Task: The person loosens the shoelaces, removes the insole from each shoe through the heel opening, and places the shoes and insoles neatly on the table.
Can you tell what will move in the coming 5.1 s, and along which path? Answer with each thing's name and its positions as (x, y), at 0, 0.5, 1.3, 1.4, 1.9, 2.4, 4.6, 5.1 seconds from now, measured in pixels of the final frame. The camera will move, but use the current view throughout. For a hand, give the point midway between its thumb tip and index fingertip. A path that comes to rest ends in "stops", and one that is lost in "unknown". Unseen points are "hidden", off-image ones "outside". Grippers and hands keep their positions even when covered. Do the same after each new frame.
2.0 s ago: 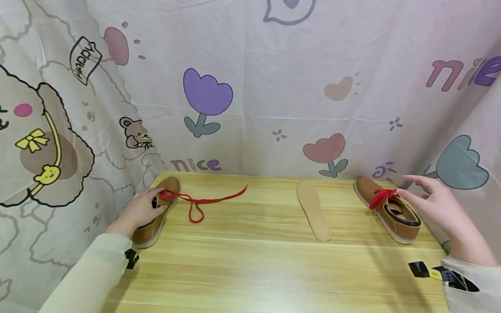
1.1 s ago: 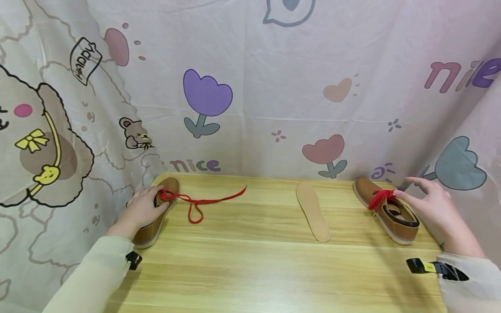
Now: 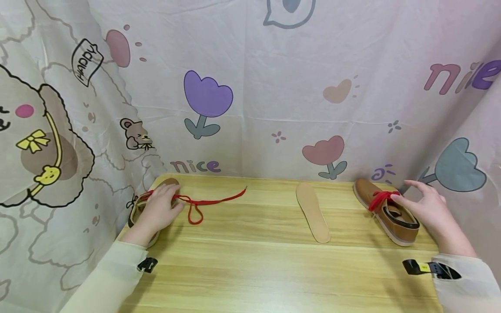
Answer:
left hand: (175, 195) (186, 198) (203, 204) (205, 205) (215, 207) (221, 211) (243, 212) (251, 211)
right hand: (400, 189) (397, 192) (396, 197) (396, 198) (392, 199) (385, 204) unknown

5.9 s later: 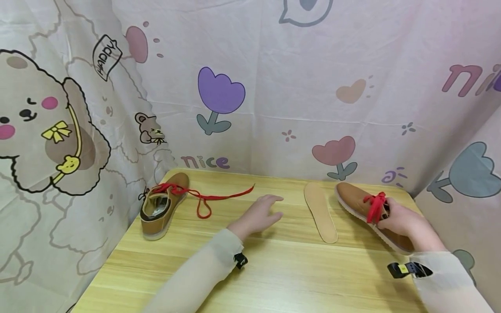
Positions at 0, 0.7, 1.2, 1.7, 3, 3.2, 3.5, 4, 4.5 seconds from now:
brown leather shoe with red laces: (375, 217) (362, 216) (355, 217) (347, 219) (325, 224) (320, 225) (313, 224) (302, 226) (292, 227)
red shoelace: (377, 206) (364, 206) (357, 207) (347, 209) (325, 215) (321, 216) (313, 216) (302, 218) (292, 220)
left hand: (279, 207) (296, 203) (305, 198) (313, 199) (299, 214) (295, 216) (288, 216) (277, 219) (268, 222)
right hand: (379, 215) (366, 215) (358, 217) (349, 221) (327, 226) (321, 227) (315, 226) (304, 225) (294, 228)

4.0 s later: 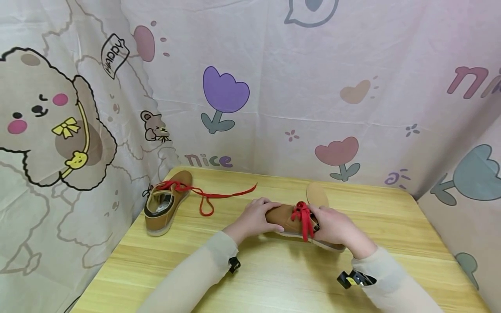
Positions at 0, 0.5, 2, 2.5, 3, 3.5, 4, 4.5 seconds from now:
brown leather shoe with red laces: (304, 225) (294, 226) (280, 232) stops
red shoelace: (304, 217) (294, 219) (279, 225) stops
left hand: (279, 218) (270, 220) (255, 228) stops
right hand: (306, 224) (296, 227) (280, 232) (279, 233) (289, 233) (293, 232) stops

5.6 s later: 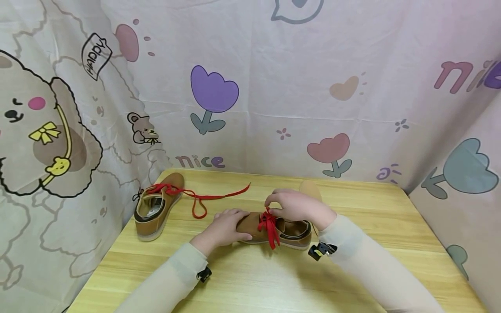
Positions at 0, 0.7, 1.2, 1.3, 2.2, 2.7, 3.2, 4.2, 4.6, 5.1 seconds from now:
red shoelace: (269, 225) (270, 230) (270, 230) (270, 230) (275, 216) (277, 215) (275, 219) (274, 219) (275, 219) (276, 214)
right hand: (263, 213) (261, 219) (266, 219) (267, 217) (277, 190) (296, 180) (289, 191) (272, 213) (272, 213) (274, 191)

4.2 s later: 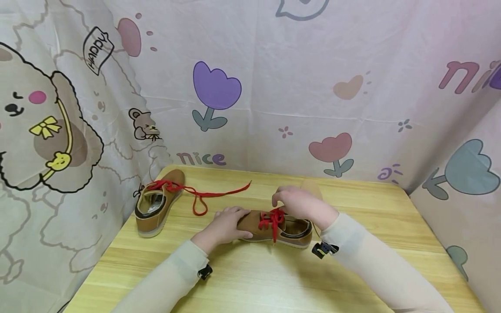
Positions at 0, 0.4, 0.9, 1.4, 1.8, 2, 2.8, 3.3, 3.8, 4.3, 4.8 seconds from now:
right hand: (273, 211) (274, 212) (276, 189) (283, 174) (285, 175) (286, 180) (276, 201) (272, 214) (270, 221) (269, 225) (272, 217)

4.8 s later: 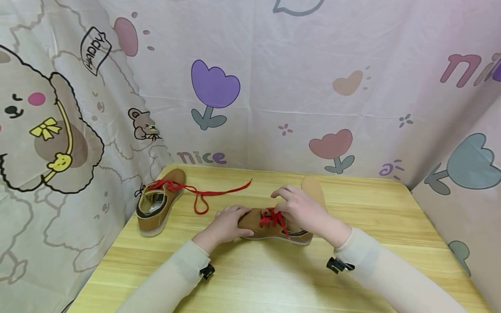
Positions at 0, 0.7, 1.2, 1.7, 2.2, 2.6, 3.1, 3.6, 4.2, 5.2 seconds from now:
red shoelace: (276, 217) (284, 206) (290, 201) (292, 200) (292, 205) (283, 212) (283, 212) (283, 212) (282, 212) (282, 208)
right hand: (273, 215) (290, 186) (310, 169) (324, 160) (317, 165) (304, 175) (295, 187) (289, 199) (286, 213) (286, 196)

